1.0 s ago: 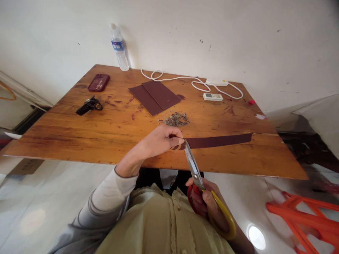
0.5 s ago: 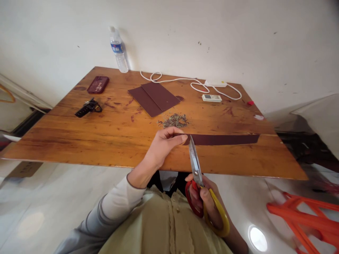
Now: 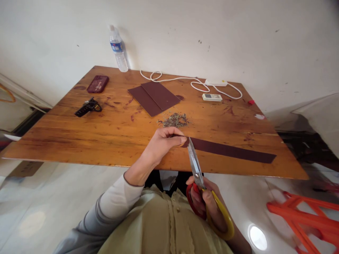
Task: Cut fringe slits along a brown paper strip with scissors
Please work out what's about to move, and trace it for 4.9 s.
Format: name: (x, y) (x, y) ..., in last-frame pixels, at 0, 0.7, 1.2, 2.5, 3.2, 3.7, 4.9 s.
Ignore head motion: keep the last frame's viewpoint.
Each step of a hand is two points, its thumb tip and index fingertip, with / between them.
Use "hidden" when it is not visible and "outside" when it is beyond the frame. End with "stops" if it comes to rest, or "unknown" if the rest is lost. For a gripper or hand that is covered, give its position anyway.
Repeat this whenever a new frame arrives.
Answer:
brown paper strip: (225, 150) (205, 151) (206, 158) (192, 158) (191, 159) (185, 139) (196, 132)
scissors with red and yellow handles: (202, 189) (204, 190) (205, 191) (203, 192) (200, 190) (192, 183) (195, 196)
left hand: (189, 140)/(185, 142) (187, 139)/(185, 142) (184, 143)/(182, 148) (180, 144)/(179, 153) (176, 145)/(176, 151) (178, 140)/(176, 143) (183, 153)/(179, 153)
right hand: (203, 189)/(188, 186) (204, 190)/(189, 189) (204, 193)/(191, 193) (194, 195)/(192, 193) (189, 191)/(191, 190) (194, 183)/(182, 184) (192, 199)/(182, 193)

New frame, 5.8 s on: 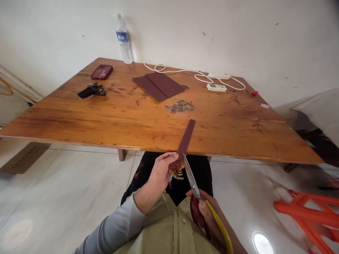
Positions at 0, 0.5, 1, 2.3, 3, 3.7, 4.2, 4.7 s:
brown paper strip: (184, 143) (185, 141) (187, 139) (189, 141) (190, 142) (190, 145) (192, 147) (193, 151)
scissors with red and yellow handles: (199, 198) (199, 197) (198, 193) (195, 189) (194, 188) (195, 190) stops
right hand: (197, 199)/(187, 199) (197, 198)/(186, 196) (199, 196)/(185, 191) (193, 187)/(182, 183) (195, 187)/(183, 186) (199, 187)/(182, 187) (198, 188)/(182, 190) (200, 189)/(183, 192)

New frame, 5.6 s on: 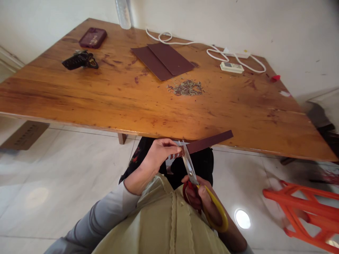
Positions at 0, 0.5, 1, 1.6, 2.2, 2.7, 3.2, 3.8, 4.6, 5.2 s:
brown paper strip: (201, 145) (203, 147) (206, 141) (213, 143) (230, 144) (221, 137) (209, 132) (218, 132) (214, 137) (213, 143)
scissors with red and yellow handles: (197, 185) (197, 186) (199, 179) (202, 181) (209, 186) (206, 187) (204, 189) (202, 188) (202, 191) (202, 193)
left hand: (184, 150)/(180, 152) (183, 150)/(180, 152) (177, 153)/(175, 150) (191, 153)/(192, 153) (197, 145)/(198, 135) (196, 138)/(193, 141) (192, 134)/(189, 137) (191, 137)/(188, 138) (189, 139)/(188, 143) (187, 141)/(186, 143)
right hand: (199, 185)/(183, 184) (199, 188)/(184, 185) (208, 180)/(186, 177) (212, 183)/(189, 178) (219, 194)/(194, 184) (217, 196)/(188, 181) (219, 195)/(186, 184) (214, 193)/(184, 185) (213, 198)/(185, 194) (210, 202)/(186, 195)

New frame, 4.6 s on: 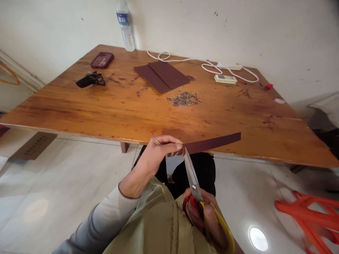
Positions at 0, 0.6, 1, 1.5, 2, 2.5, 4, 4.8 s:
brown paper strip: (207, 145) (206, 150) (208, 151) (202, 155) (205, 156) (197, 154) (196, 152) (194, 157)
scissors with red and yellow handles: (199, 198) (199, 200) (199, 200) (202, 201) (202, 198) (204, 198) (212, 193) (210, 193)
right hand: (209, 204)/(184, 202) (206, 208)/(185, 202) (208, 206)/(183, 204) (205, 207)/(190, 205) (211, 208)/(194, 203) (200, 201)/(194, 188) (218, 202)/(196, 196) (218, 197)/(194, 199)

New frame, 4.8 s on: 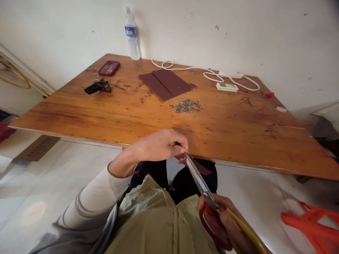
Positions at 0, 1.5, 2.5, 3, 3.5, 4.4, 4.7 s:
brown paper strip: (197, 166) (194, 129) (190, 129) (197, 122) (192, 125) (194, 142) (194, 144)
scissors with red and yellow handles: (213, 203) (216, 151) (215, 147) (213, 158) (199, 167) (208, 182) (209, 185)
left hand: (183, 151)/(181, 159) (188, 112)/(187, 116) (181, 114)/(182, 117) (177, 113)/(177, 116) (179, 124)/(178, 127) (186, 155)/(185, 157) (193, 153)/(188, 162)
right hand: (221, 207)/(196, 208) (215, 144)/(203, 155) (204, 144)/(205, 152) (203, 162)/(206, 164) (203, 162)/(185, 168) (203, 181)/(195, 177) (201, 186)/(196, 179)

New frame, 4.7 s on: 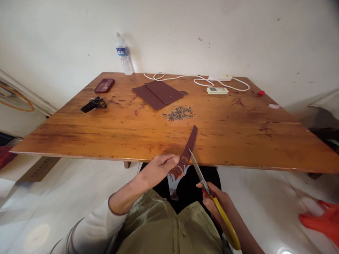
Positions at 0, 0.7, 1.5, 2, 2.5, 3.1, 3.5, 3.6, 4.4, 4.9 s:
brown paper strip: (186, 153) (187, 149) (190, 146) (189, 147) (189, 148) (192, 148) (197, 146) (197, 147) (197, 150) (199, 152)
scissors with red and yellow handles: (209, 193) (208, 199) (202, 204) (201, 202) (201, 203) (202, 205) stops
left hand: (185, 162)/(182, 171) (190, 166)/(185, 169) (191, 167)/(185, 167) (190, 168)/(185, 167) (191, 169)/(184, 168) (189, 168)/(185, 168) (188, 167)/(186, 168) (188, 167)/(186, 170) (186, 166)/(185, 171) (186, 165)/(184, 170)
right hand: (200, 194)/(196, 188) (199, 202)/(196, 195) (207, 213)/(188, 200) (206, 211)/(187, 199) (208, 209)/(189, 203) (212, 212)/(188, 201) (217, 216)/(187, 204) (216, 217)/(187, 203) (215, 214)/(188, 207) (217, 216)/(188, 207)

